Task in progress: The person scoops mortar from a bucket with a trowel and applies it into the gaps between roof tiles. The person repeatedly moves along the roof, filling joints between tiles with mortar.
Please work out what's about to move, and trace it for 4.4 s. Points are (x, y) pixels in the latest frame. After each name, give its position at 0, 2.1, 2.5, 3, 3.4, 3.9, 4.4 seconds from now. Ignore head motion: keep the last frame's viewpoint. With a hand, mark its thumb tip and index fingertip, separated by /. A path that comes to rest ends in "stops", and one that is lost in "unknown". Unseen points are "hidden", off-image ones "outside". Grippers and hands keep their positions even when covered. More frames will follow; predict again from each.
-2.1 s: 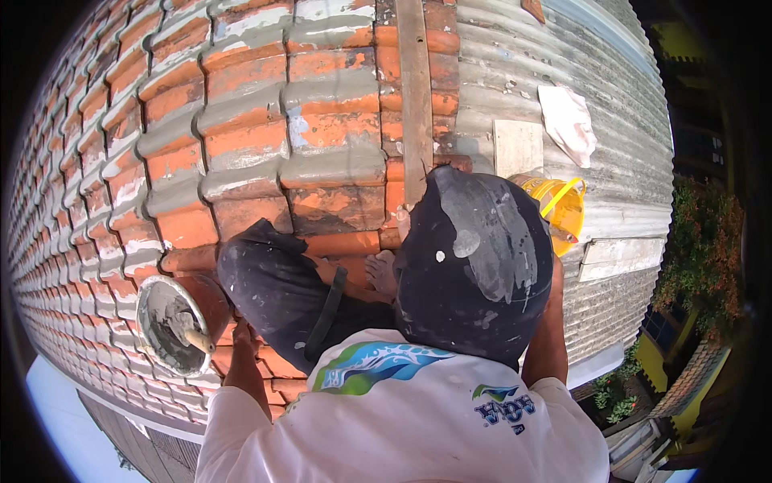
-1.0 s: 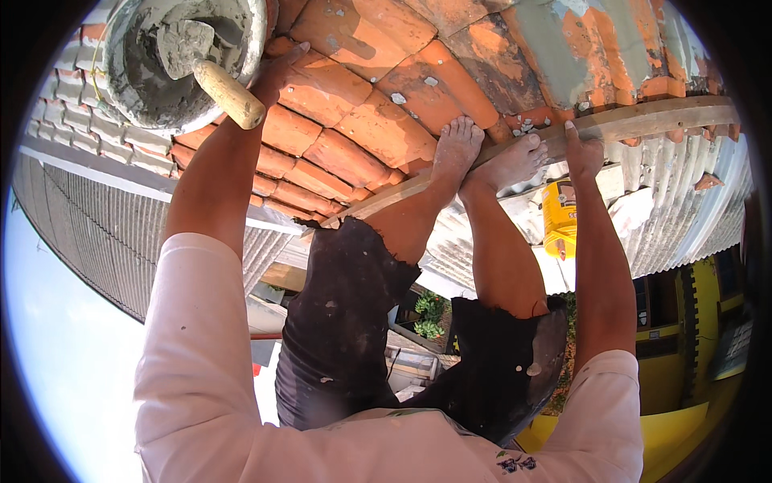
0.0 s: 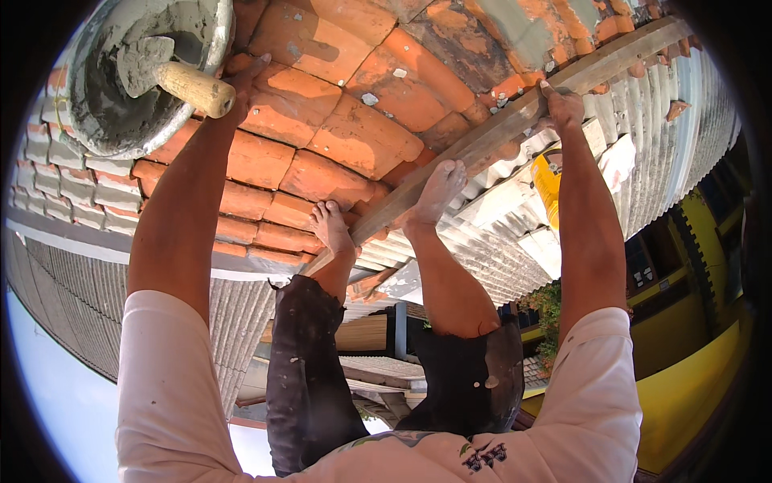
mortar bucket with white-crusted rim: (151, 70) (130, 120) (120, 173) (130, 151) (129, 148) (129, 151) (124, 170)
trowel with wooden handle: (169, 76) (169, 76) (169, 76) (169, 76) (169, 76) (169, 76) (148, 127)
left hand: (267, 58)/(256, 65) (143, 112)/(127, 102) (114, 166)/(103, 155) (110, 163)/(103, 152) (95, 176)/(98, 173) (95, 191)/(99, 180) (96, 193)/(101, 171)
right hand: (542, 81)/(550, 97) (148, 13)/outside (132, 116)/(155, 85) (201, 43)/(231, 35) outside (247, 29)/(270, 20) (150, 138)/(158, 113)

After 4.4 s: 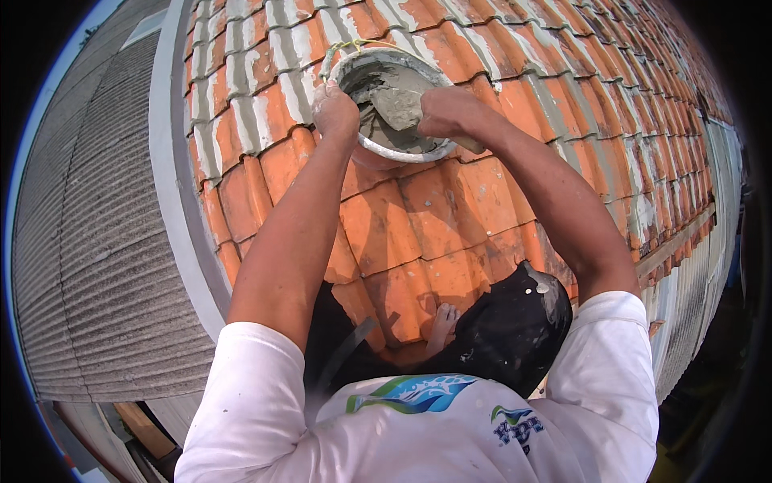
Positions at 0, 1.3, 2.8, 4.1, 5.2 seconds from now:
mortar bucket with white-crusted rim: (388, 105) (384, 109) (371, 111) (370, 109) (376, 108)
trowel with wooden handle: (425, 118) (518, 118) (495, 98) (496, 129) (509, 144)
left hand: (327, 81)/(331, 85) (311, 85)/(321, 92) (303, 85)/(308, 90) (304, 83)/(310, 92) (309, 87)/(317, 88)
right hand: (431, 122)/(437, 123) (508, 123)/(508, 125) (478, 110)/(480, 109) (475, 138)/(483, 138) (494, 160)/(495, 159)

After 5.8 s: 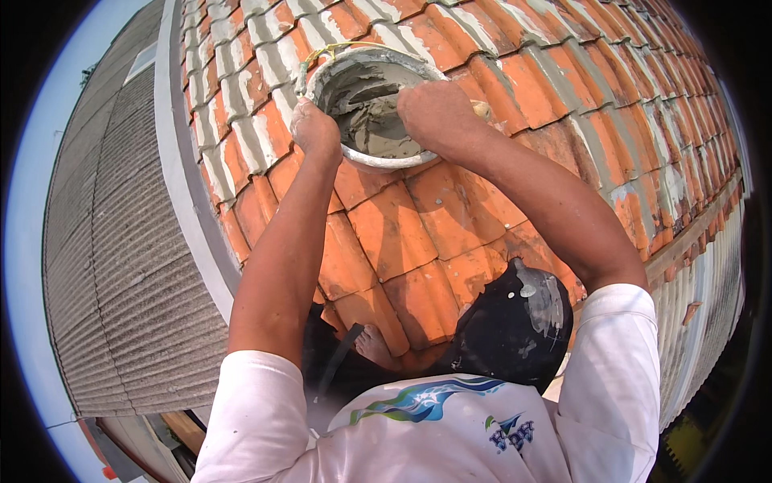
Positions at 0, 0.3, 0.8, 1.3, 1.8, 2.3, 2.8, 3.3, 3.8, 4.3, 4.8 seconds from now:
mortar bucket with white-crusted rim: (376, 106) (382, 106) (378, 109) (369, 109) (363, 108) (359, 109) (360, 109) (360, 107) (360, 109) (365, 108) (370, 107)
trowel with wooden handle: (408, 94) (380, 129) (465, 126) (533, 153) (535, 144) (511, 131) (529, 140) (530, 154) (514, 130) (504, 108) (522, 126)
left hand: (300, 98)/(310, 104) (301, 98)/(311, 102) (295, 102)/(315, 105) (291, 101)/(305, 100) (290, 100)/(303, 97) (284, 103)/(296, 103) (285, 101)/(297, 99) (288, 102)/(301, 99) (287, 103)/(297, 100) (291, 101)/(304, 98) (294, 99)/(307, 97)
right hand: (420, 116)/(421, 113) (383, 145)/(381, 137) (470, 125)/(464, 140) (512, 174)/(521, 170) (526, 162)/(530, 167) (495, 153)/(502, 149) (518, 157)/(519, 155) (512, 165)/(516, 167) (492, 142)/(493, 140) (483, 119)/(484, 123) (510, 141)/(512, 138)

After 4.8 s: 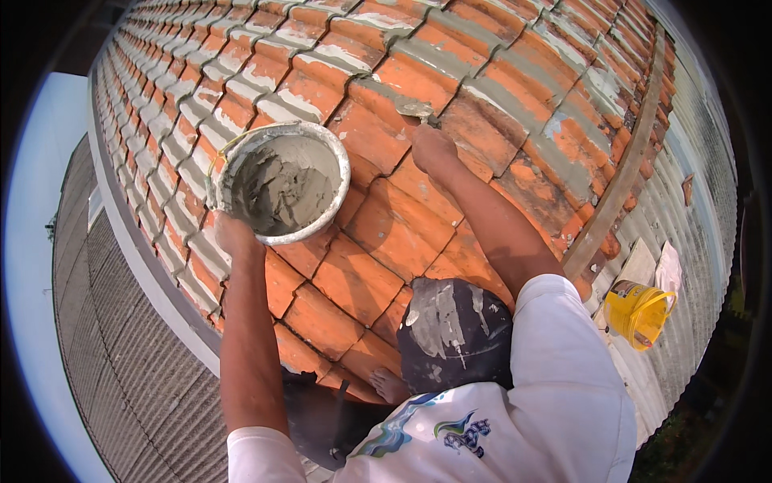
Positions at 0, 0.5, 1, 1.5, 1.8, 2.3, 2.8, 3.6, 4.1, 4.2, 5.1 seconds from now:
mortar bucket with white-crusted rim: (282, 182) (285, 178) (303, 182) (307, 181) (301, 182) (279, 186) stops
trowel with wooden handle: (423, 122) (463, 166) (337, 177) (330, 184) (345, 193) (466, 162) (463, 168) (450, 177) (426, 159) (444, 162) (482, 174)
left hand: (217, 209)/(228, 200) (220, 201)/(229, 199) (245, 193)/(250, 189) (245, 200)/(257, 196) (233, 204)/(241, 197) (214, 213)/(227, 204) stops
right hand: (419, 143)/(421, 139) (454, 187)/(462, 182) (353, 192)/(359, 189) (341, 192)/(347, 197) (348, 195)/(362, 206) (460, 185)/(467, 179) (464, 193)/(468, 187) (447, 205)/(452, 198) (426, 190)/(431, 179) (438, 194)/(443, 185) (482, 194)/(485, 193)

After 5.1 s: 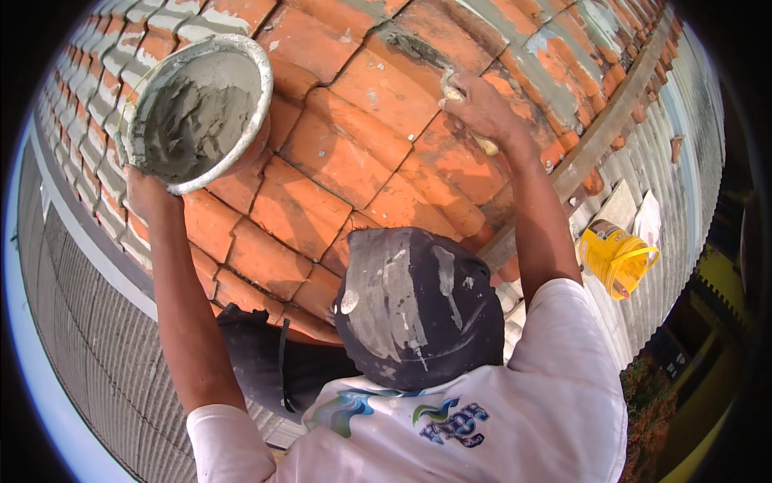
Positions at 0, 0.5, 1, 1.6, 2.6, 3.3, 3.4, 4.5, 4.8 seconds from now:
mortar bucket with white-crusted rim: (199, 115) (198, 115) (198, 114) (200, 112) (203, 112) (202, 116) (202, 115) (222, 114) (228, 107)
trowel with wooden handle: (449, 82) (462, 107) (465, 91) (464, 105) (463, 45) (630, 165) (633, 185) (270, 98) (293, 95)
left hand: (131, 164)/(145, 146) (132, 164)/(147, 146) (131, 165)/(146, 147) (132, 163)/(147, 146) (132, 163)/(144, 147) (137, 165)/(147, 147) (137, 166)/(147, 148) (162, 148)/(164, 141) (156, 150)/(160, 143)
right hand: (447, 104)/(452, 104) (454, 137)/(462, 127) (465, 120)/(465, 113) (462, 133)/(467, 122) (458, 64)/(468, 46) (609, 162)/(620, 166) (615, 182)/(625, 187) (299, 83)/(311, 78) (309, 92)/(343, 84)

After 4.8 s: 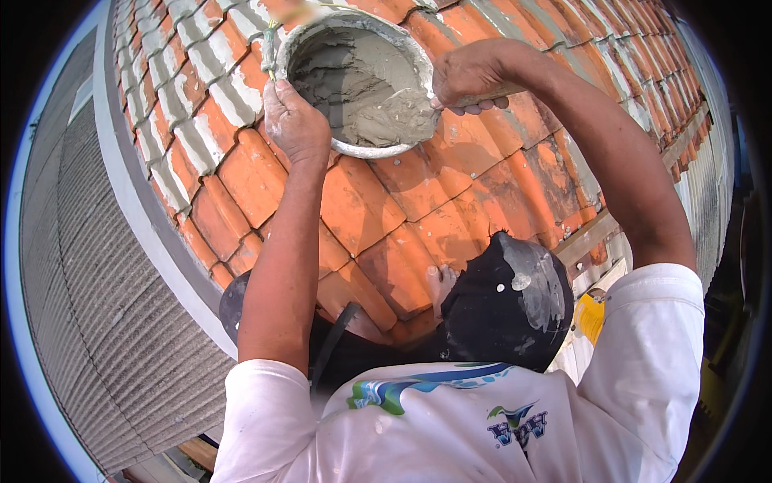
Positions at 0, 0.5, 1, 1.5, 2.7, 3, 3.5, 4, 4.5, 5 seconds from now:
mortar bucket with white-crusted rim: (357, 85) (317, 83) (311, 85) (308, 83) (308, 85) (311, 84) (315, 84) (313, 83) stops
trowel with wooden handle: (432, 101) (547, 196) (515, 182) (512, 162) (502, 189) (514, 213) (516, 179) (509, 183) (507, 184) (517, 186)
left hand: (280, 82)/(274, 81) (245, 91)/(247, 94) (243, 97)/(250, 93) (245, 95)/(245, 92) stops
right hand: (446, 105)/(471, 112) (543, 205)/(545, 203) (499, 195)/(504, 192) (499, 185)/(503, 182) (477, 195)/(489, 198) (497, 217)/(499, 219) (506, 169)/(499, 174) (491, 184)/(497, 191) (491, 185)/(493, 191) (503, 187)/(502, 191)

